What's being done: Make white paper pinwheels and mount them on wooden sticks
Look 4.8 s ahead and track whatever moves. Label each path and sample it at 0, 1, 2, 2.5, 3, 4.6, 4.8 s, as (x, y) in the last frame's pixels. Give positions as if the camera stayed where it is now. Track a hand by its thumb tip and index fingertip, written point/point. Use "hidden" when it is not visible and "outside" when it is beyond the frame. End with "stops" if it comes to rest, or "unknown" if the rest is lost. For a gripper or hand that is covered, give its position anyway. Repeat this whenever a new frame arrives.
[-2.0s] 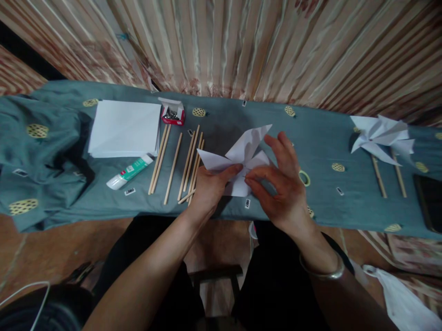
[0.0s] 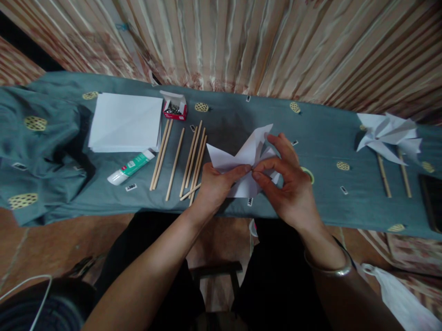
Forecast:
white paper pinwheel: (247, 166) (247, 167) (244, 167) (243, 172) (240, 172) (224, 164) (230, 170)
left hand: (253, 166)/(245, 161) (255, 171)/(244, 167) (247, 166)/(241, 165) (251, 176)/(243, 168) (247, 166)/(239, 162) (227, 161)/(213, 152) (228, 164)/(218, 162)

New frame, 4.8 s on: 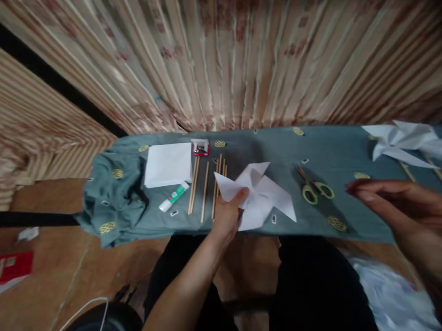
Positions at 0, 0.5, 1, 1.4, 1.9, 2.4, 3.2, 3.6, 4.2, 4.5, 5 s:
white paper pinwheel: (253, 192) (263, 211) (263, 214) (262, 214) (261, 214) (262, 214) (261, 214) (261, 214) (254, 199) (231, 178) (235, 173)
small metal thumbtack: hidden hidden hidden hidden hidden hidden hidden hidden (276, 160) (278, 176) (279, 190)
left hand: (251, 188)/(242, 187) (260, 205)/(257, 201) (260, 212)/(262, 209) (259, 211)/(260, 207) (259, 209)/(260, 205) (260, 210)/(261, 205) (261, 210)/(261, 206) (260, 210)/(261, 206) (251, 194)/(246, 194) (232, 177)/(222, 174) (235, 170)/(225, 169)
right hand: (357, 194)/(355, 191) (197, 148)/(201, 152) (200, 149)/(202, 150) (200, 151)/(202, 151) (199, 149)/(201, 149) (200, 149)/(201, 148) (199, 149)/(201, 148) (196, 145)/(199, 146) (269, 159)/(274, 163) (288, 192)/(286, 195) (289, 188)/(283, 187)

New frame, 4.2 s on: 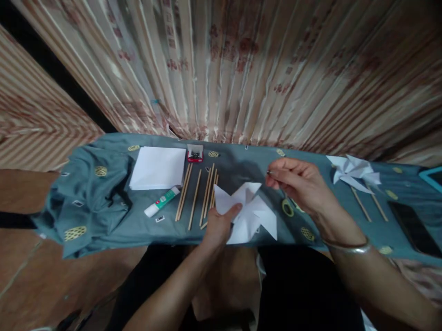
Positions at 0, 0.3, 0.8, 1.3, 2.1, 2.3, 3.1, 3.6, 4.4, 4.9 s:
white paper pinwheel: (245, 208) (225, 186) (229, 182) (224, 177) (204, 172) (195, 169) (192, 169) (208, 169) (236, 182) (244, 188)
small metal thumbtack: (268, 174) (266, 188) (265, 202) (257, 199) (237, 209) (239, 205) (247, 188) (242, 199) hidden hidden
left hand: (243, 203)/(237, 203) (227, 185)/(218, 182) (230, 179)/(221, 177) (226, 175)/(216, 173) (201, 170)/(195, 165) (191, 168)/(186, 162) (189, 167)/(180, 159) (206, 168)/(199, 164) (236, 179)/(230, 180) (244, 185)/(236, 185)
right hand: (264, 173)/(266, 176) (273, 204)/(270, 207) (273, 201)/(268, 199) (259, 201)/(255, 201) (240, 205)/(237, 203) (233, 207)/(230, 210) (251, 190)/(245, 189) (244, 200)/(241, 201) (258, 208)/(261, 206) (270, 204)/(267, 202)

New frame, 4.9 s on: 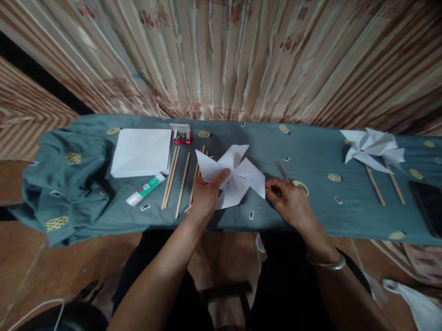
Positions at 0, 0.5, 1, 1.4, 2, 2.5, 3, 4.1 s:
white paper pinwheel: (233, 173) (250, 188) stops
left hand: (232, 170)/(225, 170) (250, 184)/(241, 182) (253, 188)/(247, 185) (247, 182)/(245, 187) (235, 193)/(235, 170) (245, 196)/(243, 195) (247, 192)/(243, 193) (248, 190)/(248, 190)
right hand: (265, 189)/(262, 187) (265, 180)/(256, 186) (255, 188)/(252, 188) (258, 186)/(255, 187) (257, 185)/(256, 186) (255, 185)/(254, 187) (255, 189)/(252, 186) (256, 189)/(256, 190)

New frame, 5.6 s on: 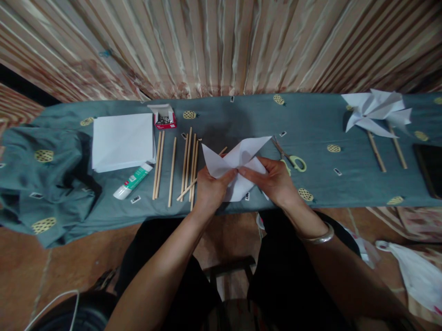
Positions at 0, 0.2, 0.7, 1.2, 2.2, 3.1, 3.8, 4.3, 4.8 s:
white paper pinwheel: (238, 168) (234, 166) (190, 146) (191, 146) (202, 149) (221, 154) (227, 160) stops
small metal thumbtack: hidden hidden (256, 171) (251, 173) (245, 170) (259, 160) (231, 161) stops
left hand: (237, 169)/(229, 161) (232, 165)/(223, 159) (191, 149)/(178, 141) (194, 152)/(183, 141) (204, 150)/(193, 149) (218, 155)/(211, 150) (229, 159)/(223, 148) (231, 161)/(223, 150) (230, 163)/(222, 151)
right hand: (238, 169)/(239, 170) (251, 157)/(246, 163) (260, 168)/(255, 168) (253, 173)/(249, 175) (247, 171)/(244, 173) (262, 161)/(262, 161) (234, 163)/(232, 163) stops

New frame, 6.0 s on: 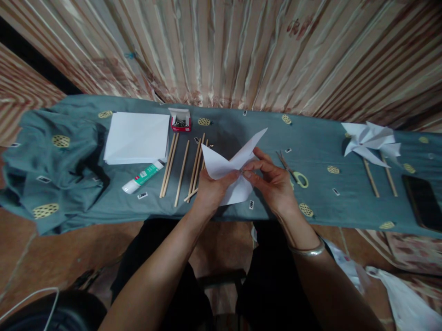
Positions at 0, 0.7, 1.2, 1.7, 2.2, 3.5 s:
right hand: (243, 173)/(243, 171) (242, 174)/(244, 172) (243, 173)/(256, 148) (246, 178)/(253, 150) (245, 176)/(252, 154) (245, 175)/(250, 165)

